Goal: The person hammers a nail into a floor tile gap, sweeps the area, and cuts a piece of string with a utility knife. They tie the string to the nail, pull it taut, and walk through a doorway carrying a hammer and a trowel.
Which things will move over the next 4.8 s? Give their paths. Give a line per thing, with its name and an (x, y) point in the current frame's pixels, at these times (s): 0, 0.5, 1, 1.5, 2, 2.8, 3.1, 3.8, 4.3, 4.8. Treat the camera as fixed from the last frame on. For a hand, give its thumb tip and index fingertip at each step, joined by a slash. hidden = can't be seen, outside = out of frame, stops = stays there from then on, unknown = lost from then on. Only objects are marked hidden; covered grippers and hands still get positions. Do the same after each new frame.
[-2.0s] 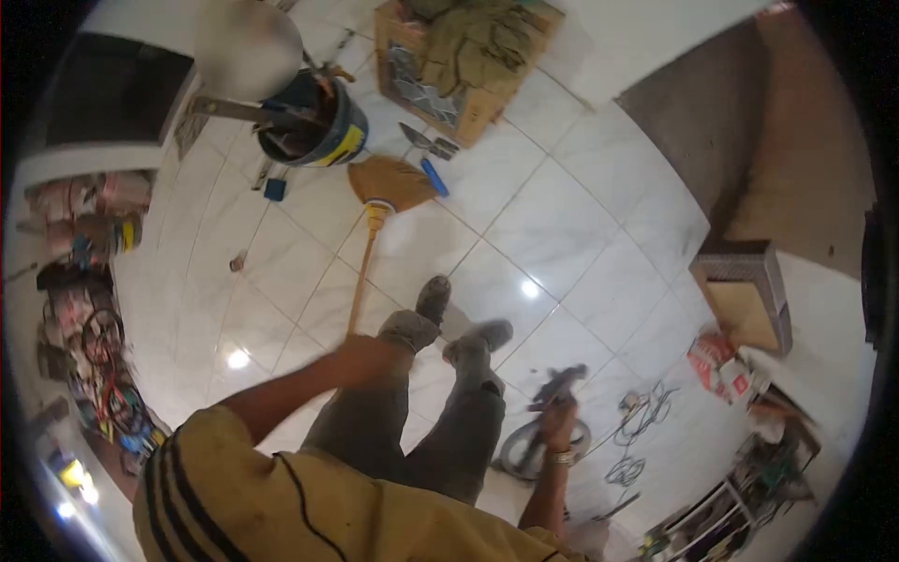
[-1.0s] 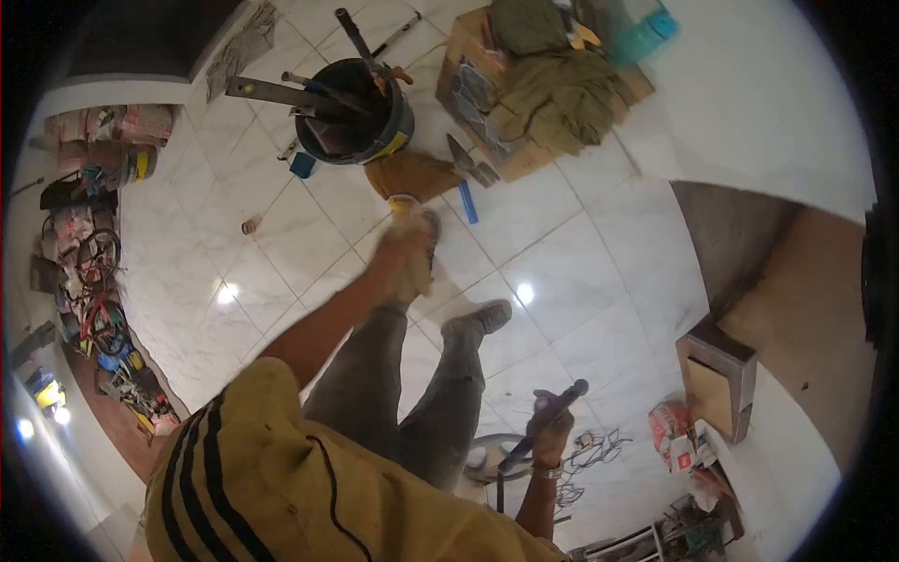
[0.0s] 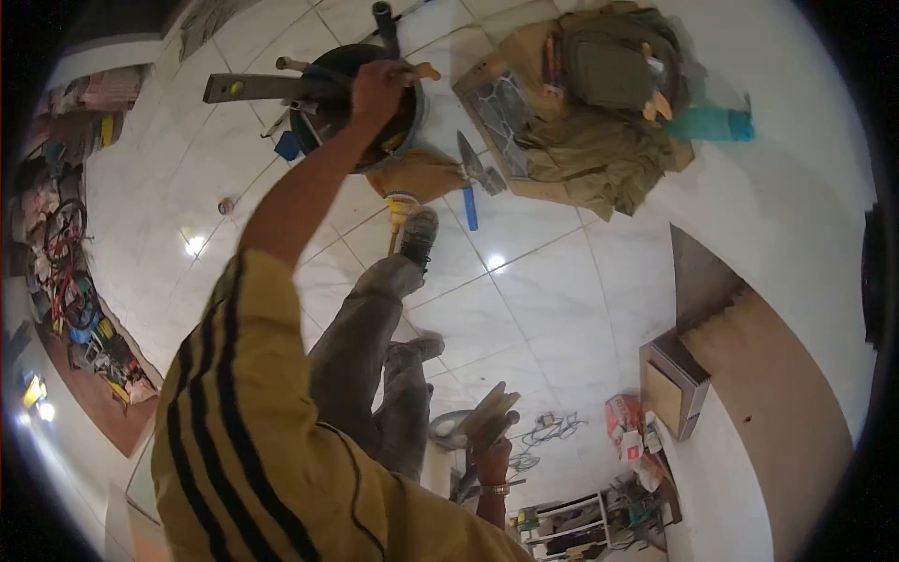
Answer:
claw hammer with black handle: (490, 438) (506, 484) (567, 538) (627, 533) (716, 532) (777, 463) (793, 428) (824, 352) (865, 322) hidden
yellow-handled pliers: (413, 73) (315, 296) (543, 550) (713, 518) (738, 502) (841, 378) (857, 344) hidden hidden hidden
short pale wooden pieces: (487, 416) (508, 472) (587, 548) (747, 518) (752, 512) (842, 395) (861, 363) hidden hidden hidden
left hand: (409, 76)/(403, 69) (288, 237)/(327, 218) (566, 557)/(560, 550) (739, 521)/(734, 515) (743, 513)/(739, 506) (839, 394)/(837, 387) (862, 352)/(859, 350) unknown
right hand: (474, 436)/(478, 438) (490, 481)/(492, 478) (555, 543)/(562, 535) (625, 532)/(631, 529) (725, 531)/(727, 514) (785, 456)/(783, 454) (798, 426)/(795, 422) (828, 350)/(822, 346) (868, 316)/(865, 315) unknown

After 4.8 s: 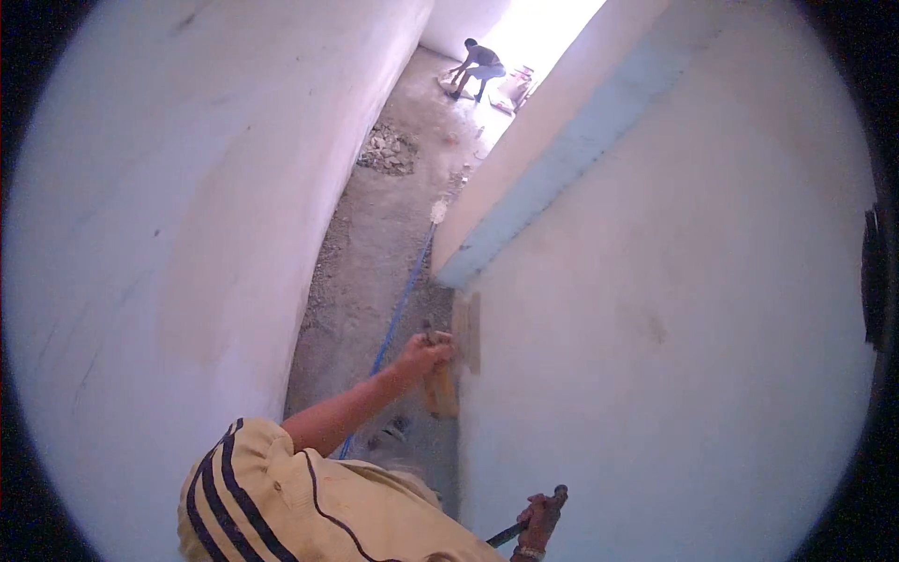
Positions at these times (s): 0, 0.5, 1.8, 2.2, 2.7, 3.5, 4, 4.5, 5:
claw hammer with black handle: (545, 510) (572, 366) (505, 144) (498, 136) (480, 139) (486, 125) (484, 101) (488, 71) (484, 70)
yellow-handled pliers: (437, 372) (464, 265) (460, 121) (471, 120) (469, 112) (429, 109) (399, 107) (412, 79) (407, 78)
short pale wooden pieces: (466, 333) (493, 270) (474, 128) (485, 124) (485, 114) (470, 119) hidden hidden hidden
left hand: (454, 352)/(457, 352) (465, 269)/(469, 263) (465, 124)/(465, 124) (472, 123)/(476, 124) (479, 114)/(475, 117) (436, 103)/(435, 106) (402, 100)/(400, 103) (415, 74)/(415, 76) (409, 76)/(408, 78)
right hand: (540, 495)/(541, 496) (560, 356)/(555, 361) (497, 139)/(492, 146) (489, 131)/(488, 137) (474, 137)/(479, 140) (482, 123)/(482, 126) (479, 98)/(479, 101) (483, 71)/(484, 73) (479, 67)/(479, 70)

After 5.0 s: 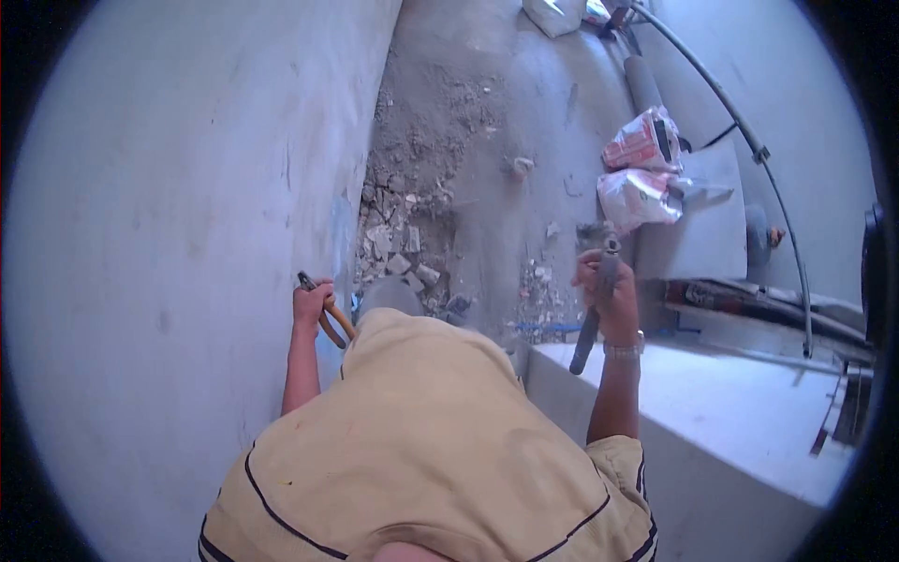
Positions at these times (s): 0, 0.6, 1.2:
claw hammer with black handle: (603, 287) (568, 65) outside
yellow-handled pliers: (326, 308) (362, 89) outside
left hand: (329, 285)/(331, 282) (371, 77)/(373, 76) outside
right hand: (582, 267)/(581, 265) (552, 55)/(554, 60) outside

